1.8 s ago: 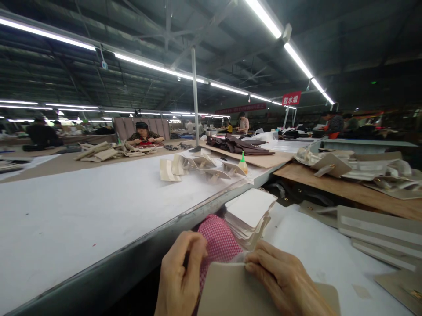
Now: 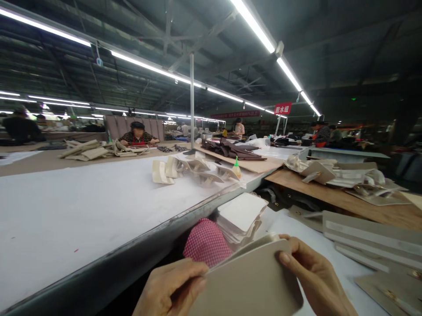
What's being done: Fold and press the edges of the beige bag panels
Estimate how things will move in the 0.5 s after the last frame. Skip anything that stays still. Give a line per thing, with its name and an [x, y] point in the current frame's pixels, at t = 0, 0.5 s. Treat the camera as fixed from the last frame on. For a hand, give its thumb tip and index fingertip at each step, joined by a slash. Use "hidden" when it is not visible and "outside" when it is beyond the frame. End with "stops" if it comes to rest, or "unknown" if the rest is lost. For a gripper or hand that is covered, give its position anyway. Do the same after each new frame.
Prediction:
left hand: [204, 273]/[210, 283] [206, 273]/[213, 270]
right hand: [276, 248]/[283, 262] [290, 253]/[303, 271]

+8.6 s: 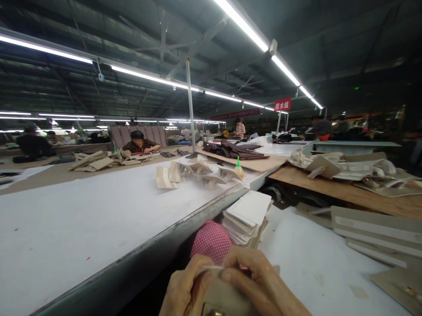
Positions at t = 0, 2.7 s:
beige bag panel: [226, 297] [250, 208]
left hand: [209, 271]/[214, 280] [207, 239]/[210, 247]
right hand: [224, 272]/[223, 277] [258, 218]/[257, 215]

